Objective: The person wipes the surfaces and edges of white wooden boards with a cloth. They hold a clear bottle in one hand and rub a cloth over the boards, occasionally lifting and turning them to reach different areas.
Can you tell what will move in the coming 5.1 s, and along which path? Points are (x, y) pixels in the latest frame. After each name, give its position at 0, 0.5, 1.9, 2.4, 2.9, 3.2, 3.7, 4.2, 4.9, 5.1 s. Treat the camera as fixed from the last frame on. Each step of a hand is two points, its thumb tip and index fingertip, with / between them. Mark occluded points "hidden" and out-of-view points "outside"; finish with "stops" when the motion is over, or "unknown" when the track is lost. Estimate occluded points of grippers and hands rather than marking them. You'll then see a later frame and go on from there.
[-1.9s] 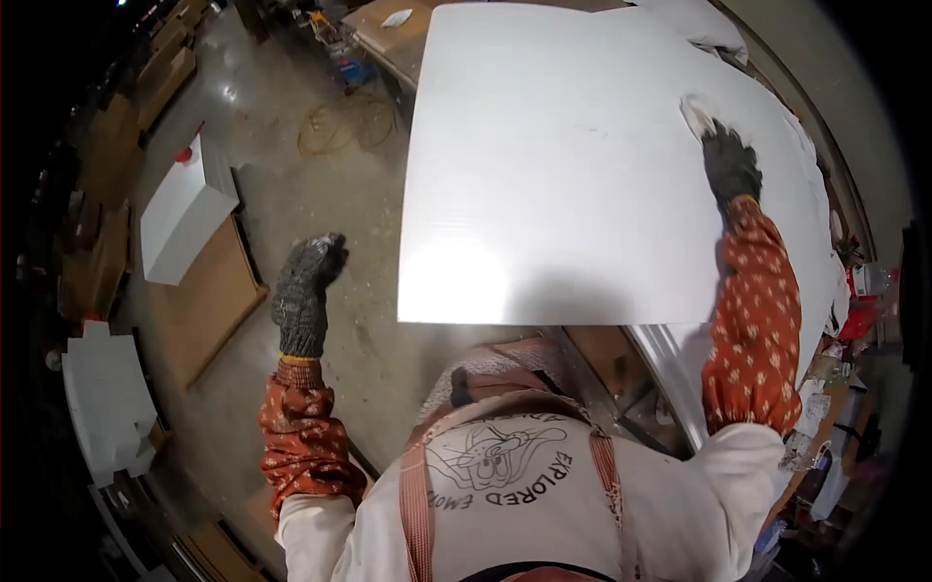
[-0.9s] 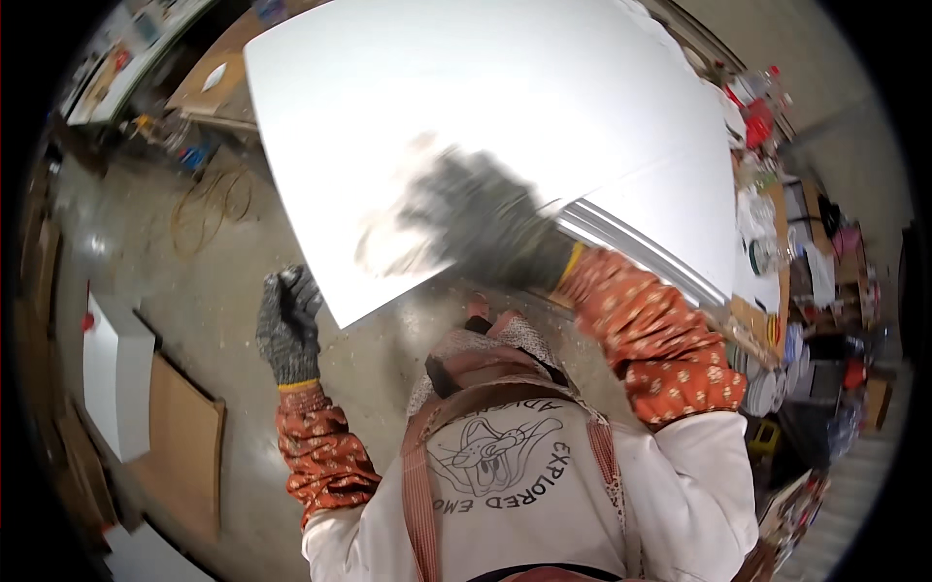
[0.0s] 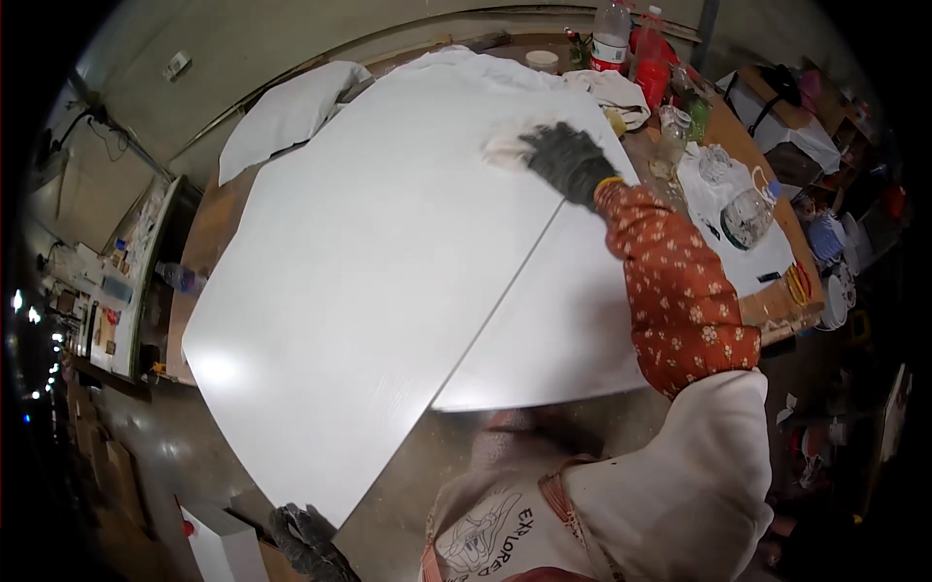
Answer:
large white board: (371, 276) (383, 258) (392, 272) stops
off-white wiping cloth: (508, 148) (540, 125) (710, 222) stops
gray sandpaper piece: hidden hidden (653, 231) (634, 202) (589, 203) (466, 104) (463, 96) (455, 82) (567, 170) (461, 93)
left hand: (291, 518)/(279, 511) (276, 505)/(262, 499) (367, 316)/(361, 284) (378, 295)/(370, 273) (408, 287)/(396, 258) (427, 302)/(415, 264) (431, 299)/(412, 257) (437, 300)/(418, 255) (425, 296)/(411, 258) (425, 299)/(409, 261)
right hand: (532, 162)/(520, 144) (558, 137)/(564, 128) (652, 254)/(651, 225) (657, 253)/(659, 204) (593, 243)/(589, 194) (479, 123)/(474, 113) (474, 109)/(469, 100) (459, 92)/(454, 80) (578, 195)/(569, 155) (467, 104)/(463, 92)

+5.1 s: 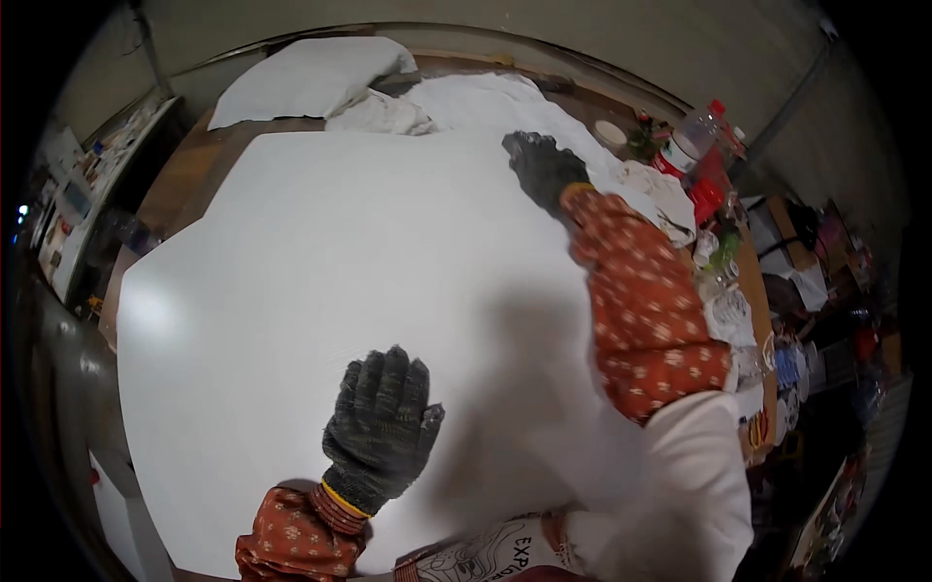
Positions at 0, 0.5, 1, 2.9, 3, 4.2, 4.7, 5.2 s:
large white board: (371, 313) (371, 313) (371, 313) (291, 364) (294, 362) (294, 352) (284, 328) (273, 312)
gray sandpaper piece: (518, 145) (492, 123) (483, 118) (146, 247) (147, 244) (140, 392) (155, 469) (185, 530)
left hand: (426, 410)/(420, 365) (445, 410)/(426, 365) (451, 401)/(436, 353) (193, 514)/(183, 491) (198, 518)/(184, 492) (197, 519)/(190, 494) (257, 554)/(247, 529) (265, 533)/(241, 516)
right hand: (521, 161)/(520, 144) (481, 139)/(485, 132) (464, 129)/(471, 128) (157, 249)/(157, 235) (149, 255)/(152, 240) (154, 397)/(138, 377) (160, 455)/(148, 443) (187, 513)/(176, 515)

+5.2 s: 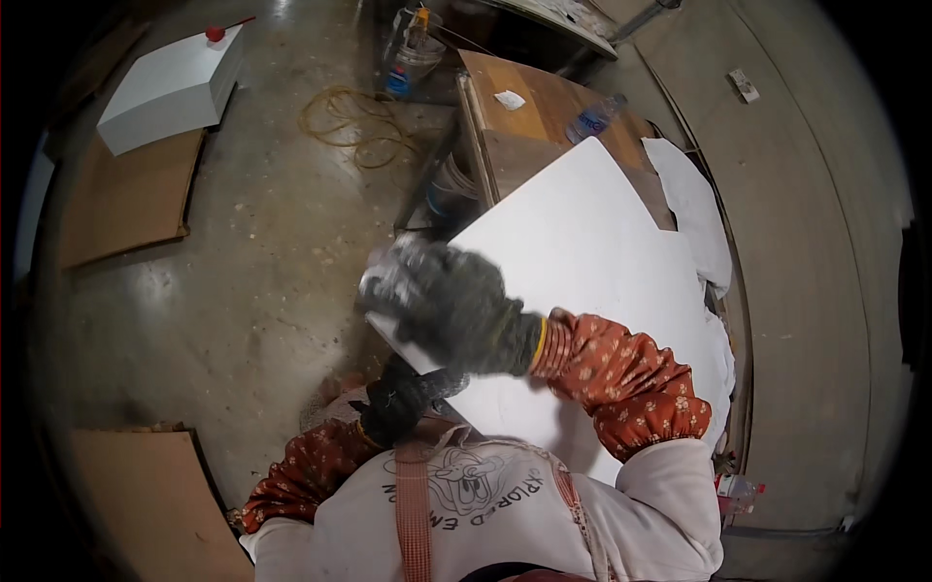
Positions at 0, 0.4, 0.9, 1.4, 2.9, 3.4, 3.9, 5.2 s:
large white board: (575, 291) (573, 278) (572, 279) (588, 277) (592, 309) (595, 303) (602, 369) (604, 318)
gray sandpaper piece: (386, 279) (373, 268) (343, 297) (431, 315) (411, 286) (379, 286) (443, 349) (463, 302)
left hand: (462, 397)/(460, 361) (465, 370)/(464, 341) (471, 358)/(450, 321) (476, 361)/(453, 342) (459, 400)/(477, 376) (396, 356)/(411, 348) (506, 290)/(511, 297) (492, 238)/(513, 250)
right hand: (429, 289)/(412, 267) (412, 286)/(379, 257) (383, 325)/(344, 304) (447, 355)/(415, 317) (414, 323)/(400, 289) (397, 337)/(375, 297) (422, 392)/(453, 364) (433, 341)/(468, 296)

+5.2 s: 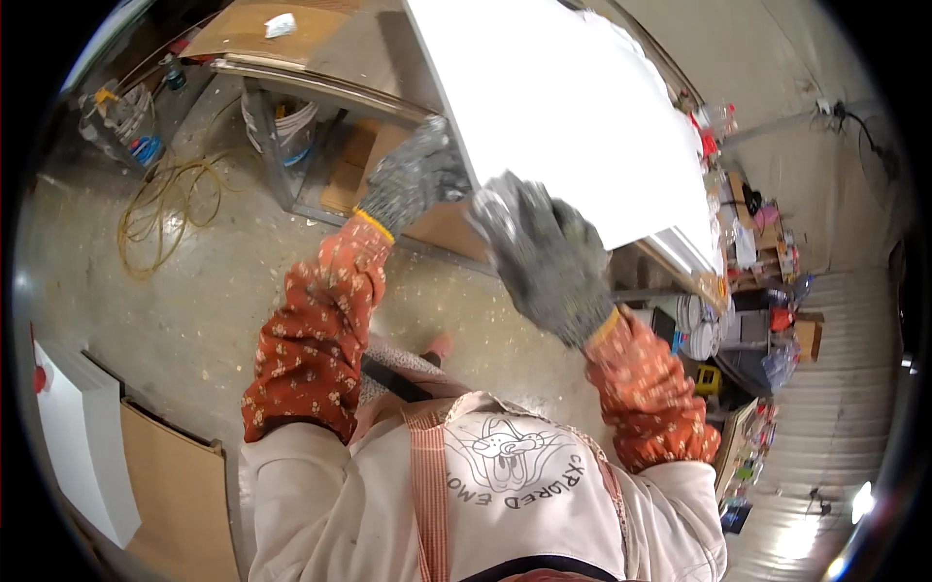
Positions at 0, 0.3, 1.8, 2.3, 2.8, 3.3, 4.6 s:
large white board: (575, 116) (553, 80) (582, 142) (567, 154) (581, 147) (580, 135) (642, 147)
gray sandpaper piece: (491, 211) (461, 106) (545, 214) (594, 224) (642, 212) (663, 198) (672, 225)
left hand: (431, 143)/(447, 131) (375, 196)/(398, 203) (439, 194)/(445, 166) (448, 193)/(459, 168) (433, 191)/(437, 164) (416, 172)/(402, 166) (438, 82)/(445, 40)
right hand: (503, 256)/(494, 205) (490, 153)/(470, 115) (542, 260)/(548, 229) (585, 248)/(589, 216) (621, 234)/(634, 204) (649, 212)/(652, 196) (660, 237)/(692, 221)

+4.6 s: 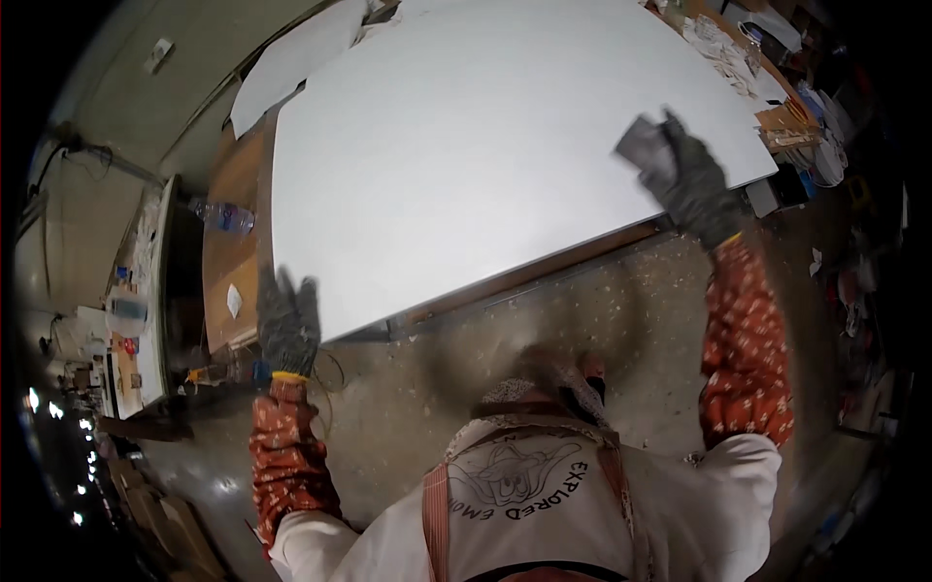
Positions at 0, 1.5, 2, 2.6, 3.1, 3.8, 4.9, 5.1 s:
large white board: (481, 143) (543, 115) (546, 126) (607, 106) (630, 99) (624, 85) stops
gray sandpaper piece: (645, 147) (313, 341) (313, 348) (550, 268) (714, 212) (695, 209) (711, 186) (689, 186)
left hand: (314, 286)/(282, 263) (347, 324)/(304, 318) (323, 339)/(278, 341) (606, 259)/(603, 212) (693, 223)/(681, 189) (697, 223)/(686, 176) (707, 206)/(697, 149) (692, 202)/(677, 150)
right hand: (643, 176)/(664, 114) (719, 142)/(718, 114) (720, 141)/(720, 115) (659, 92)/(643, 69) (638, 96)/(620, 80) (619, 110)/(599, 93) (627, 102)/(609, 84) (626, 100)/(606, 81)

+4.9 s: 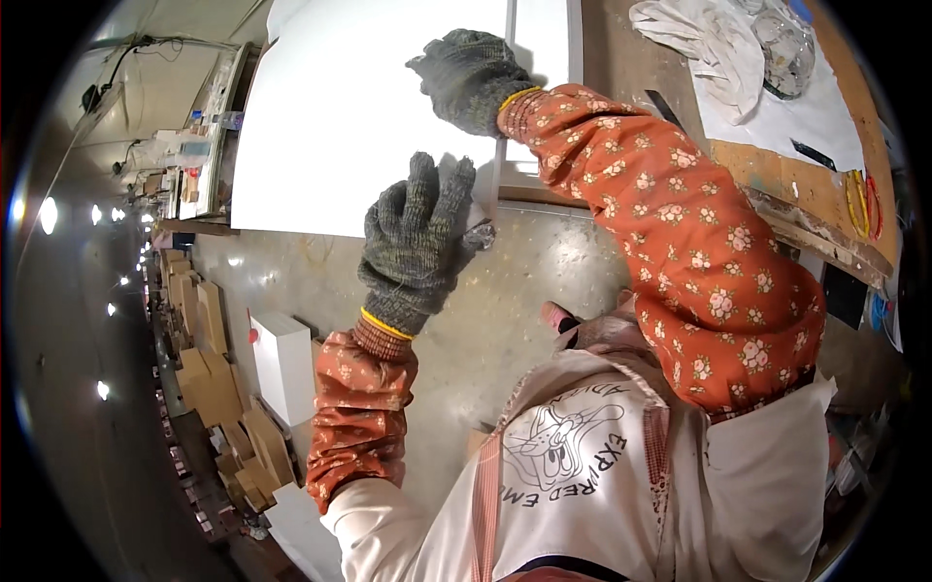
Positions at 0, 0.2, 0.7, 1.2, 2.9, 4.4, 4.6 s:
gray sandpaper piece: (466, 215) (410, 212) (433, 215) (454, 215) (485, 211) (507, 157) (543, 205)
left hand: (454, 235)/(430, 173) (426, 225)/(396, 173) (441, 232)/(416, 175) (440, 230)/(419, 178) (518, 245)/(461, 178) (391, 196)/(398, 154) (392, 197)/(392, 157)
right hand: (425, 94)/(413, 72) (427, 90)/(415, 68) (426, 99)/(422, 79) (427, 100)/(424, 80) (434, 126)/(420, 71) (510, 200)/(510, 151) (553, 256)/(532, 190)

